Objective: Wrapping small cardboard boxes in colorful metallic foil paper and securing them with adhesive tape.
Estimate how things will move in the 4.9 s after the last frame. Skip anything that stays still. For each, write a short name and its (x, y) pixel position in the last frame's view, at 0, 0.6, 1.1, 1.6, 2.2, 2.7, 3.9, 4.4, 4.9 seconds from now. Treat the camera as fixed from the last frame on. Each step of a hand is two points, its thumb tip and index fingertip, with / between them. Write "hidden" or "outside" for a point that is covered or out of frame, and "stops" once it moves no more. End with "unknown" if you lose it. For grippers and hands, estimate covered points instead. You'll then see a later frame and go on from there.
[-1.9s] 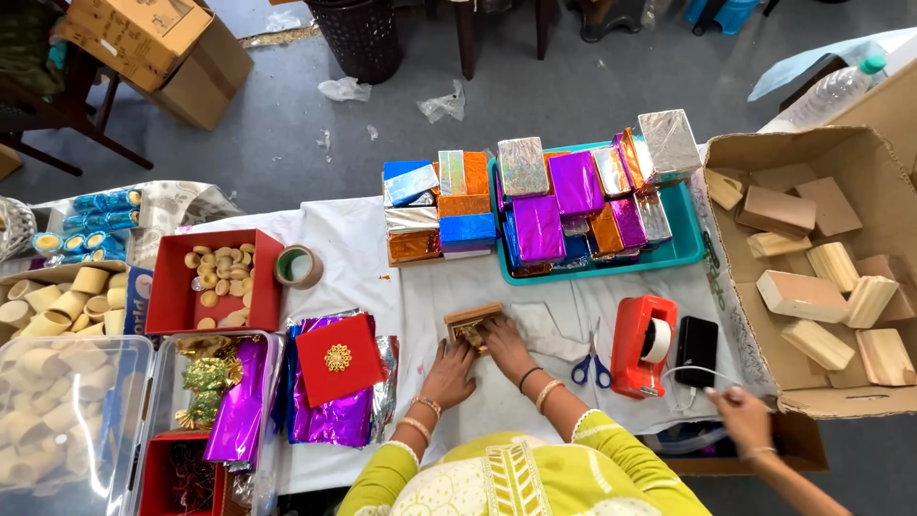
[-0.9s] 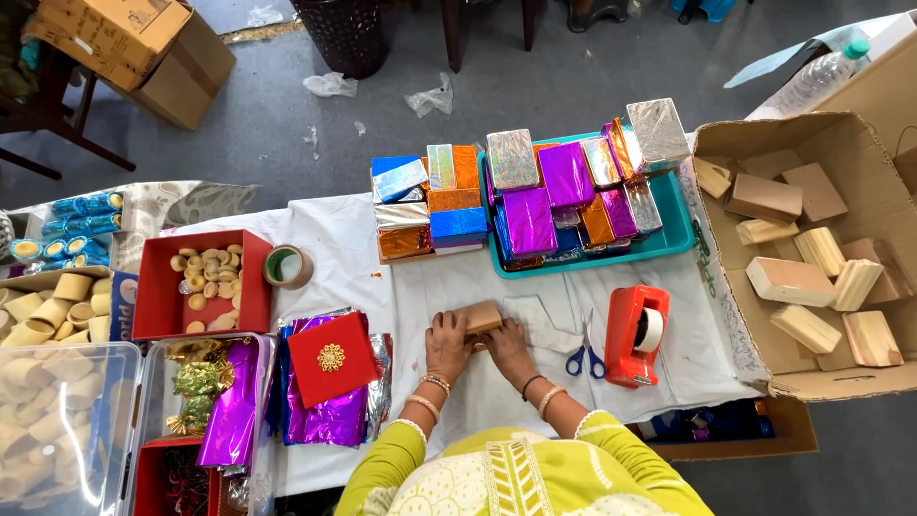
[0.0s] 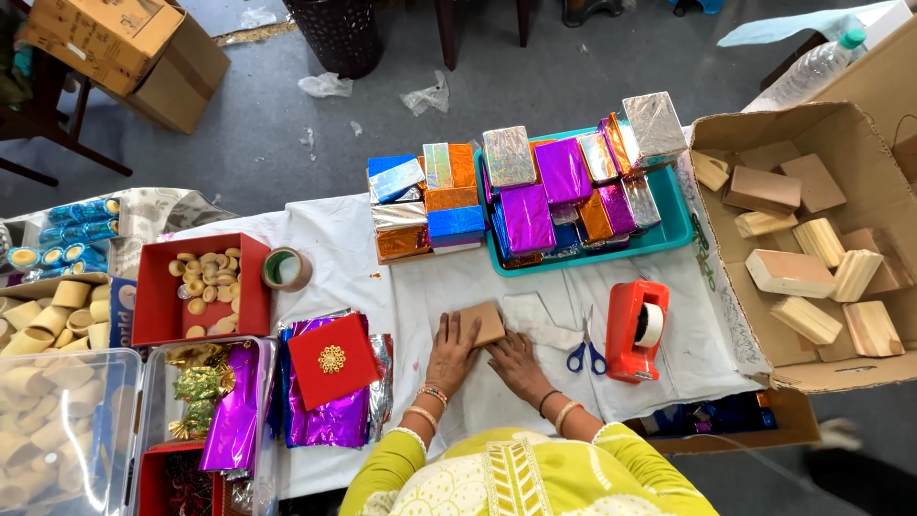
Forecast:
white cloth rag: (537, 321) (537, 321) (537, 321) (531, 316) (593, 321) (584, 297) stops
left hand: (477, 350)/(477, 318) (470, 349)/(478, 313) (477, 353)/(479, 316) (470, 354)/(477, 315) (470, 339)/(467, 295) (445, 436)/(440, 404) (244, 454)/(223, 447) (300, 429)/(277, 418) (339, 460)/(329, 433)
right hand: (489, 363)/(484, 341) (492, 370)/(487, 340) (500, 342)/(506, 329) (509, 350)/(518, 319) (552, 324)/(558, 304) (517, 357)/(517, 324) (508, 370)/(516, 330) stops

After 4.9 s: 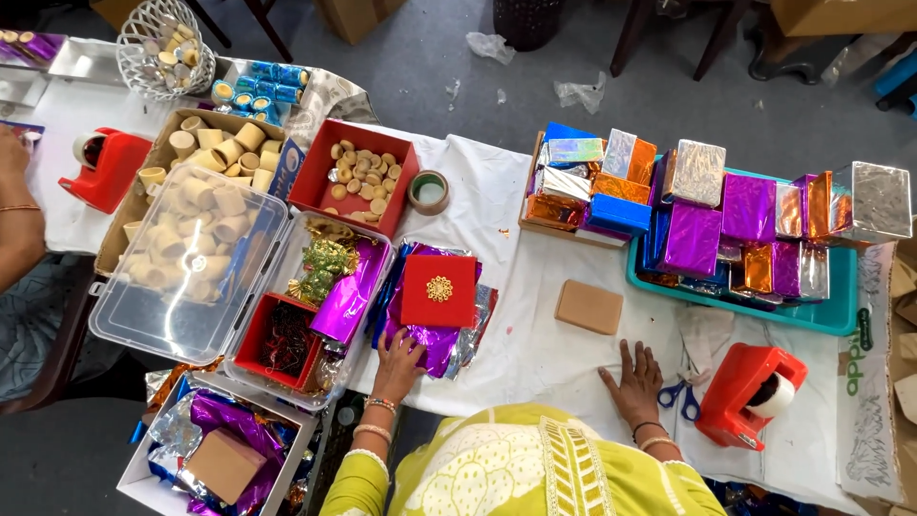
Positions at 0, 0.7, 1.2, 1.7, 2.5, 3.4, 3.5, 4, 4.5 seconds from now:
silver and red foil sheet: (473, 330) (473, 330) (473, 330) (473, 330) (473, 330) (475, 319) (475, 319) (477, 312) (478, 308)
left hand: (424, 371)/(425, 344) (417, 342)/(413, 340) (418, 339)/(416, 335) (416, 342)/(418, 337) (407, 330)/(393, 307) (453, 350)/(461, 333) (452, 351)/(460, 332) (465, 343)/(459, 336) (471, 345)/(466, 327)
right hand: (600, 370)/(623, 339) (600, 370)/(623, 339) (574, 348)/(573, 339) (452, 334)/(444, 323) (459, 307)/(472, 287) (488, 305)/(493, 299) (486, 300)/(491, 296) (494, 292)/(494, 286) (482, 313)/(484, 302)

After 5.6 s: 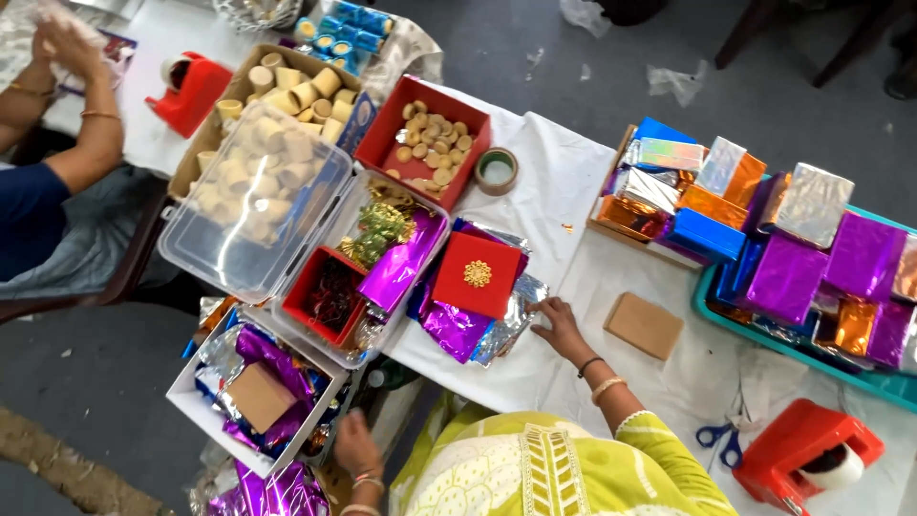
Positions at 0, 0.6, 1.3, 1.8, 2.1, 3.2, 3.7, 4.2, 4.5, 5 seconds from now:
white box of foil sheets: (256, 387) (254, 390) (295, 275) (396, 208) (401, 204) stops
orange and silver foil sheet: hidden hidden hidden (443, 244) (449, 241) (465, 219) (475, 230) (482, 238) (479, 238) (507, 244)
left hand: (356, 409)/(358, 415) (292, 418)/(298, 412) (313, 353)/(315, 352) (382, 271)/(379, 265) (389, 265)/(356, 262) (472, 266)/(442, 212) (466, 280)/(445, 213) (460, 287)/(458, 218) (460, 294)/(452, 232) (456, 295)/(450, 230)
right hand: (533, 329)/(528, 308) (534, 337)/(527, 314) (535, 337)/(530, 314) (545, 315)/(542, 305) (499, 245)/(493, 228) (483, 233)/(473, 225) (511, 269)/(502, 263) (512, 297)/(503, 285) (517, 284)/(506, 277) (546, 299)/(548, 293)

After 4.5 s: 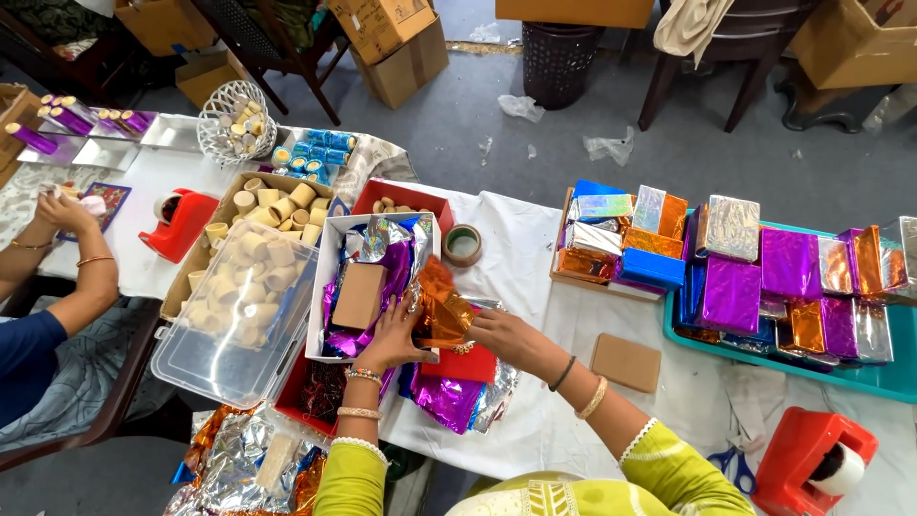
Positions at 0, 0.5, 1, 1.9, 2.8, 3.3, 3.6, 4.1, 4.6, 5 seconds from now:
orange and silver foil sheet: (443, 307) (465, 308) (514, 338) (601, 353) (609, 377) (627, 395) (632, 409) (620, 421) (615, 422) (616, 408)
left hand: (437, 363)/(421, 305) (434, 365)/(418, 303) (463, 371)/(450, 304) (545, 331)/(548, 325) (554, 391)/(555, 360) (572, 395)/(594, 365) (569, 393)/(586, 353) (569, 386)/(575, 361) (575, 385)/(574, 367) (566, 387)/(564, 369)
right hand: (485, 344)/(473, 339) (510, 352)/(510, 346) (626, 371)/(623, 364) (661, 350)/(652, 342) (669, 401)/(671, 380) (603, 369)/(597, 366) (608, 381)/(602, 379) (611, 395)/(602, 381) (607, 378)/(608, 377) (625, 346)/(627, 342)

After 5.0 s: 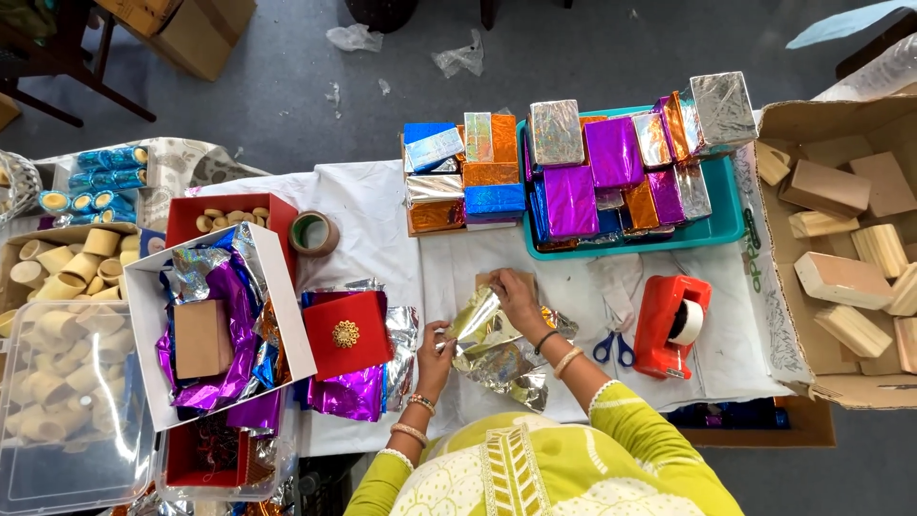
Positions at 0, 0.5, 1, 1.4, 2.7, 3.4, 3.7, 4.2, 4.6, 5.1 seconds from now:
small brown cardboard box: (502, 284) (502, 284) (502, 284) (502, 288) (559, 327) (503, 324) stops
orange and silver foil sheet: (502, 347) (496, 339) (493, 347) (487, 353) (496, 338) (501, 326) stops
left hand: (456, 342)/(448, 326) (438, 342)/(434, 328) (431, 353)/(437, 328) (428, 365)/(428, 338) (470, 305)/(466, 300) (459, 319)/(452, 315) (458, 326)/(450, 320) (464, 335)/(451, 321) stops
right hand: (492, 287)/(493, 282) (500, 378)/(491, 352) (545, 317)/(547, 303) (508, 305)/(509, 265) (567, 329)/(569, 317) (508, 319)/(512, 298) (506, 314)/(506, 299) (622, 209)/(621, 214) (629, 148)/(642, 152) (651, 152)/(646, 162)

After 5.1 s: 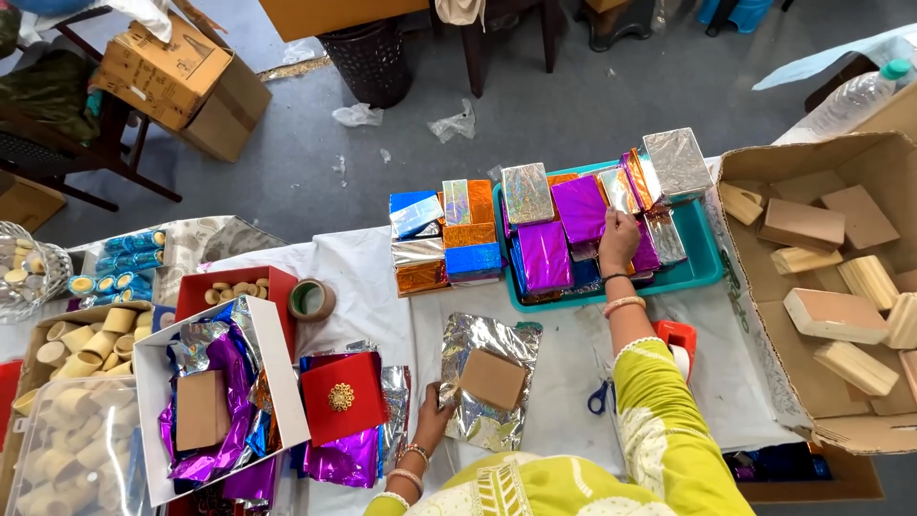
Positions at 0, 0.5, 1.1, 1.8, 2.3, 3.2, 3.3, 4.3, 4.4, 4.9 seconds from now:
small brown cardboard box: (491, 378) (491, 378) (491, 378) (491, 378) (491, 378) (473, 384) stops
orange and silver foil sheet: (487, 383) (487, 383) (487, 383) (482, 380) (482, 381) (480, 381) (480, 382) (483, 368) (484, 368) (485, 358)
left hand: (453, 402)/(445, 384) (453, 403)/(444, 384) (454, 403)/(444, 384) (437, 415)/(435, 395) (468, 458)/(472, 429) (464, 459)/(476, 434) (462, 459)/(474, 433) (445, 440)/(457, 406) (450, 435)/(455, 408) (452, 390)/(448, 385)
right hand: (611, 206)/(609, 215) (628, 217)/(618, 218) (625, 241)/(625, 235) (512, 395)/(527, 363) (519, 417)/(521, 385) (487, 410)/(478, 358) (485, 410)/(477, 358) (510, 421)/(510, 413) (512, 416)/(513, 408) (518, 392)/(523, 389)

